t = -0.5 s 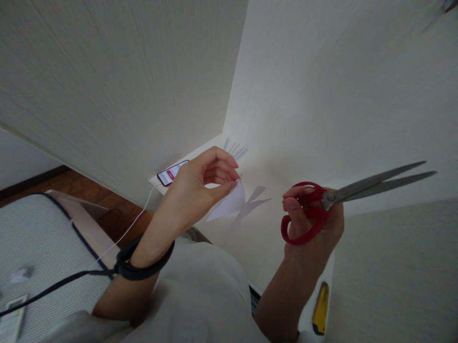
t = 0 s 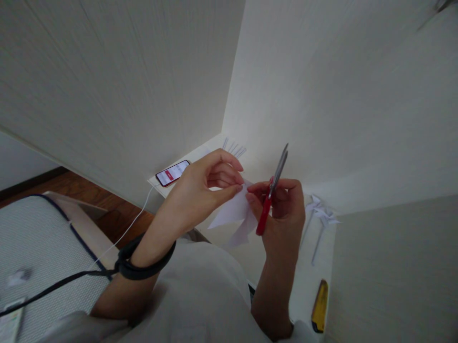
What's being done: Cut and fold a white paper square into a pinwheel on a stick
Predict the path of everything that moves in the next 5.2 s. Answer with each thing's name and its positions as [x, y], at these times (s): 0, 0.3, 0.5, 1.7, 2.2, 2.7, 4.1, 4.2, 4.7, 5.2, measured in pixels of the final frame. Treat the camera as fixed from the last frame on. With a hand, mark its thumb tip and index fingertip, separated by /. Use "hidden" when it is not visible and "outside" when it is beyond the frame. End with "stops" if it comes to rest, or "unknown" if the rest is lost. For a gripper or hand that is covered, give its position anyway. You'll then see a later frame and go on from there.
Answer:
red-handled scissors: [271, 190] [272, 189] [274, 190] [303, 189] [294, 187] [300, 189] [282, 192] [284, 190] [278, 195] [272, 196]
white paper square with diagonal cuts: [240, 212] [238, 209] [238, 209] [228, 201] [231, 211] [228, 207] [236, 243] [236, 239] stops
left hand: [245, 189]/[242, 173] [247, 192]/[244, 176] [248, 193]/[246, 177] [233, 172]/[231, 178] [234, 170]/[230, 179] [230, 163]/[225, 172] [247, 208]/[245, 215] [246, 208]/[245, 214] [247, 208]/[246, 216] [242, 208]/[242, 217]
right hand: [248, 194]/[269, 187] [247, 196]/[269, 190] [246, 197]/[268, 192] [271, 189]/[295, 189] [265, 191]/[282, 186] [268, 193]/[283, 189] [252, 201]/[268, 193] [253, 198]/[269, 193] [247, 206]/[265, 196] [241, 212]/[261, 198]

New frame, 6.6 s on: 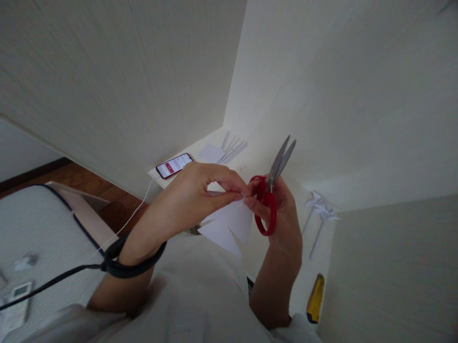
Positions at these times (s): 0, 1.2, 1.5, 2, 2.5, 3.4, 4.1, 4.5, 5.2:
left hand: [241, 193]/[249, 198] [243, 195]/[241, 196] [245, 193]/[242, 196] [243, 193]/[242, 187] [243, 193]/[240, 189] stops
right hand: [240, 202]/[260, 187] [242, 196]/[264, 185] [242, 194]/[264, 184] [242, 191]/[264, 182] stops

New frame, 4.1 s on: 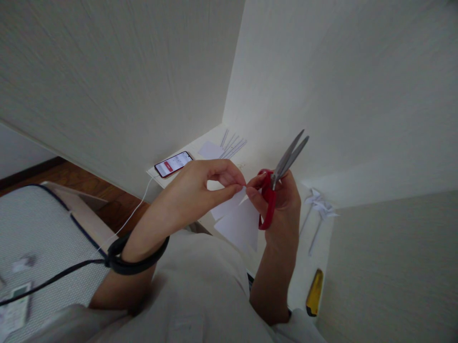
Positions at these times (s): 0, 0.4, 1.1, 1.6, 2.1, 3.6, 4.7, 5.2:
red-handled scissors: [274, 178] [276, 178] [275, 179] [274, 177] [271, 179] [288, 172] [287, 187] [293, 189]
white paper square with diagonal cuts: [237, 216] [238, 215] [235, 216] [237, 210] [243, 204] [260, 189] [249, 208] [251, 212]
left hand: [241, 186]/[243, 192] [242, 187]/[242, 188] [241, 188]/[241, 191] [241, 184]/[242, 188] [238, 182]/[242, 186] [211, 166]/[207, 159] [241, 189]/[249, 194] [245, 193]/[253, 198]
right hand: [245, 189]/[266, 181] [244, 188]/[268, 179] [243, 188]/[265, 180] [244, 186]/[265, 180] [246, 186]/[265, 180] [266, 178]/[281, 177] [248, 199]/[273, 188] [249, 197]/[278, 188]

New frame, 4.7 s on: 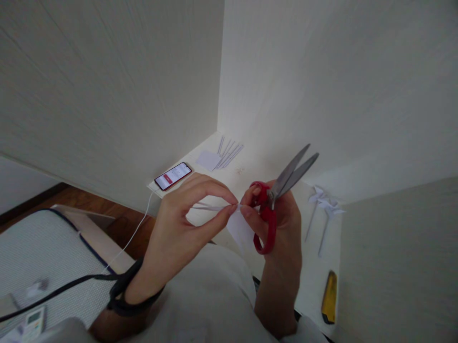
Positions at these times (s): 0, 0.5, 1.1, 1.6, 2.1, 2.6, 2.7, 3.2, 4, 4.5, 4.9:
red-handled scissors: [273, 196] [276, 199] [278, 196] [271, 197] [264, 198] [264, 202] [264, 201] [272, 199] [276, 201] [278, 202] [283, 205]
white paper square with diagonal cuts: [236, 221] [237, 226] [236, 228] [231, 232] [226, 224] [228, 221] [228, 221] [229, 220] [238, 250] [236, 252] [237, 259]
left hand: [228, 202]/[235, 207] [231, 205]/[237, 212] [236, 208]/[235, 203] [234, 207]/[229, 208] [222, 205]/[226, 207] [221, 205]/[223, 207] [223, 205]/[225, 207] [222, 205]/[226, 206] [241, 222]/[236, 227] [233, 221]/[235, 226] [236, 228]/[240, 228]
right hand: [235, 211]/[258, 199] [234, 210]/[262, 199] [234, 206]/[262, 195] [230, 205]/[259, 195] [225, 203]/[252, 197] [228, 203]/[251, 197] [228, 202]/[251, 196] [232, 202]/[254, 193] [243, 235]/[252, 205] [242, 237]/[253, 205] [239, 232]/[257, 205]

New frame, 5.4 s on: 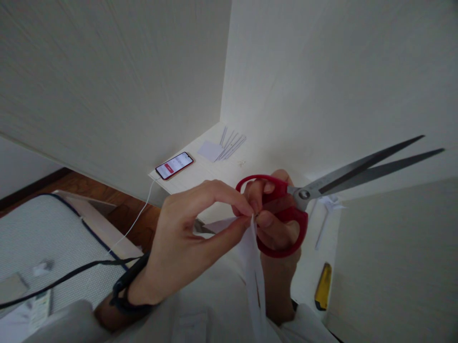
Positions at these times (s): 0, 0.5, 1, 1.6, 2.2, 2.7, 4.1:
red-handled scissors: [302, 195] [306, 197] [308, 198] [308, 199] [311, 200] [307, 205] [284, 203]
white paper square with diagonal cuts: [248, 252] [248, 254] [247, 253] [243, 260] [240, 255] [235, 251] [225, 224]
left hand: [248, 221]/[255, 218] [248, 220]/[253, 220] [250, 212]/[252, 217] [256, 224]/[254, 222] [256, 225]/[252, 222] [252, 213]/[248, 212] [246, 202]/[247, 208]
right hand: [253, 219]/[273, 198] [254, 218]/[275, 200] [254, 211]/[275, 195] [258, 224]/[275, 198] [256, 217]/[277, 200] [249, 207]/[276, 196] [267, 256]/[268, 196]

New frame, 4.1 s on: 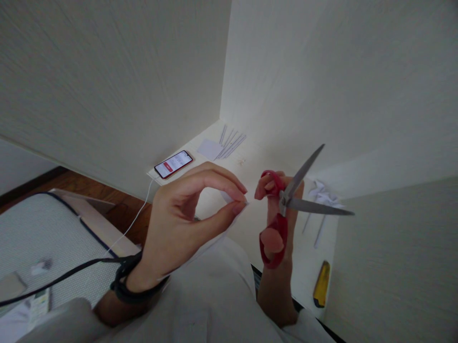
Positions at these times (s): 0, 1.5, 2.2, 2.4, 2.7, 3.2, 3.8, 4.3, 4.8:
red-handled scissors: [285, 200] [255, 203] [257, 206] stops
white paper square with diagonal cuts: [225, 221] [226, 230] [226, 237] stops
left hand: [247, 199]/[248, 205] [239, 205]/[246, 203] [249, 211]/[253, 207] [248, 209]/[253, 208] [248, 212]/[251, 209] [243, 205]/[249, 209] [246, 211]/[251, 208] [246, 210]/[251, 207] [242, 207]/[250, 208]
right hand: [269, 254]/[269, 193] [240, 210]/[257, 195] [245, 213]/[257, 198] [249, 214]/[257, 199] [249, 217]/[257, 201] [250, 217]/[257, 202] [251, 216]/[257, 203] [251, 217]/[258, 204] [251, 214]/[261, 205]

